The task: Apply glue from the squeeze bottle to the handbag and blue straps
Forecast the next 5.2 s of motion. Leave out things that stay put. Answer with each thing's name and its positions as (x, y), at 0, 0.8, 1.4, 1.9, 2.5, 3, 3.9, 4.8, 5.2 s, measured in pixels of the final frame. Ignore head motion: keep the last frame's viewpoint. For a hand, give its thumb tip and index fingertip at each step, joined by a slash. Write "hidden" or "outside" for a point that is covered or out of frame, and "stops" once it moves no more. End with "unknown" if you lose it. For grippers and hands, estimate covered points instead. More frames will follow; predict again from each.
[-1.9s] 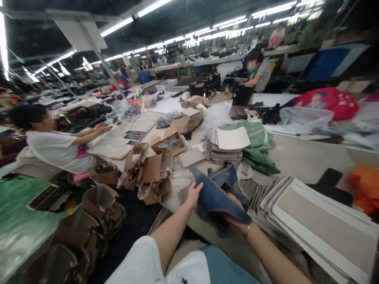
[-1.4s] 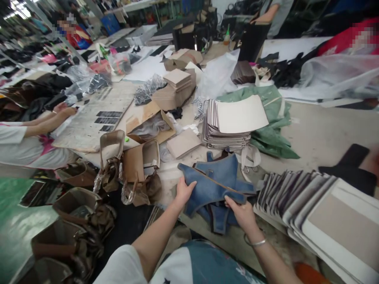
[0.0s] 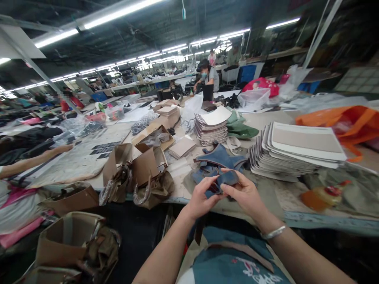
blue leather strap piece: (219, 186) (221, 239) (224, 235) (219, 230) (213, 229) (218, 226) (225, 242) (232, 235) (233, 238)
amber glue squeeze bottle with red cap: (321, 197) (321, 197) (321, 197) (321, 197) (321, 197) (321, 197) (321, 197) (321, 197) (312, 207)
left hand: (223, 197)/(221, 178) (216, 214)/(221, 206) (211, 211)/(213, 206) (220, 217)/(219, 217) (219, 218)/(219, 213) (221, 219)/(214, 205) (227, 224)/(234, 238) (231, 218)/(234, 224) (231, 223)/(231, 231)
right hand: (223, 185)/(222, 172) (217, 201)/(220, 200) (223, 206)/(221, 204) (224, 210)/(223, 205) (221, 213)/(219, 209) (225, 208)/(224, 208) (251, 208)/(245, 195) (319, 207)/(351, 205) unknown

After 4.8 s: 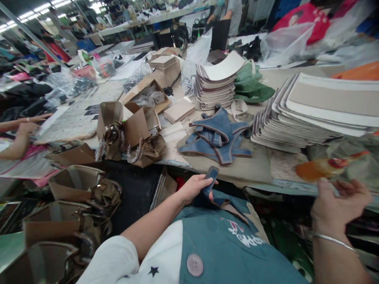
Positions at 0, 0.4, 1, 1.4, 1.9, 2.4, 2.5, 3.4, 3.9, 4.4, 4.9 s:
blue leather strap piece: (211, 193) (211, 196) (214, 200) (208, 200) (204, 200) (206, 200) stops
amber glue squeeze bottle with red cap: (317, 169) (300, 176) (267, 191) (243, 201) (227, 200) (227, 200) (229, 200) (226, 199) (228, 197) (232, 205) (234, 202)
left hand: (213, 179)/(217, 184) (211, 183)/(211, 189) (211, 183)/(213, 188) (204, 184)/(205, 189) (200, 184)/(202, 189) (202, 186)/(203, 190) (202, 186)/(203, 190) (205, 185)/(206, 190) (206, 187)/(207, 191) (203, 185)/(205, 189) (201, 183)/(204, 186)

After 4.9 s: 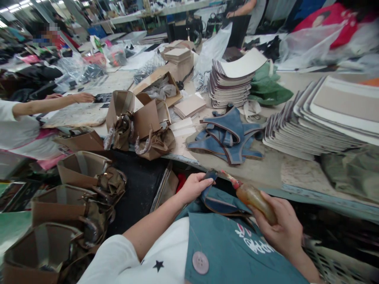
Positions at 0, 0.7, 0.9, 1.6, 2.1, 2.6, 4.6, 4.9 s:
blue leather strap piece: (218, 200) (206, 172) (208, 172) (209, 173) (209, 172) (208, 173) (227, 156) (230, 171)
amber glue squeeze bottle with red cap: (255, 202) (263, 206) (267, 207) (265, 204) (263, 202) (262, 208) (280, 198) (292, 178)
left hand: (214, 180)/(215, 183) (201, 173)/(210, 166) (202, 173)/(211, 166) (203, 173)/(213, 167) (203, 172)/(212, 166) (202, 173)/(211, 167) (212, 114)/(212, 114) (201, 128)/(207, 132)
right hand: (254, 208)/(263, 193) (262, 213)/(267, 195) (265, 213)/(270, 194) (263, 207)/(266, 192) (262, 208)/(264, 193) (262, 213)/(263, 196) (297, 208)/(281, 179) (300, 186)/(288, 167)

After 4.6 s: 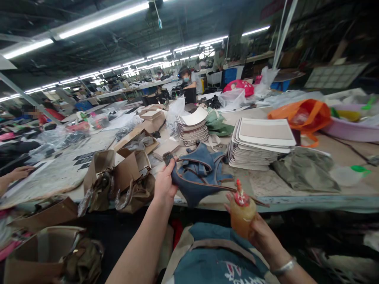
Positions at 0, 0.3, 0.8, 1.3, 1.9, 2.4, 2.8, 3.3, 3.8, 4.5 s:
blue leather strap piece: (194, 189) (202, 201) (187, 197) (148, 245) (146, 265) (169, 247) (165, 249) (157, 264) (152, 261) (150, 260)
amber glue squeeze bottle with red cap: (243, 215) (245, 194) (218, 176) (175, 206) (167, 230) (186, 220) (171, 236) (160, 242) (184, 235) (183, 237)
left hand: (175, 159)/(176, 158) (172, 170)/(178, 172) (157, 194)/(164, 192) (123, 263)/(128, 259) (132, 279)/(137, 277) (154, 256)/(158, 258) (160, 251)/(158, 248) (160, 246)/(163, 238) (151, 244)/(158, 236) (150, 238)/(159, 235)
right hand: (253, 219)/(240, 197) (249, 199)/(241, 185) (222, 173)/(217, 169) (172, 214)/(172, 203) (167, 232)/(168, 222) (186, 225)/(187, 213) (172, 241)/(173, 227) (159, 246)/(162, 233) (183, 242)/(185, 225) (185, 244)/(185, 232)

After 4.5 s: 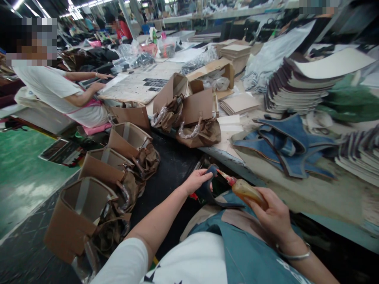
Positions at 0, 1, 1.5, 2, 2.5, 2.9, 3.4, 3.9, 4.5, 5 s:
blue leather strap piece: (207, 189) (208, 190) (211, 190) (214, 190) (211, 187) (212, 189) (214, 189) (230, 190) (238, 196) (237, 196)
amber glue squeeze bottle with red cap: (248, 193) (248, 193) (249, 193) (257, 195) (257, 200) (253, 198) (261, 199) (301, 210) (309, 228) (300, 221)
left hand: (214, 174)/(216, 176) (216, 176)/(217, 178) (219, 177)/(220, 179) (222, 177)/(221, 180) (220, 174)/(220, 177) (223, 177)/(223, 178) (224, 177)/(223, 180) (232, 182)/(240, 180) (236, 186)/(243, 186) (234, 186)/(242, 187)
right hand: (249, 199)/(252, 191) (248, 198)/(250, 190) (249, 197)/(251, 190) (255, 199)/(258, 192) (258, 204)/(259, 198) (254, 202)/(257, 195) (258, 203)/(262, 196) (299, 212)/(301, 206) (309, 232)/(305, 218) (298, 224)/(293, 214)

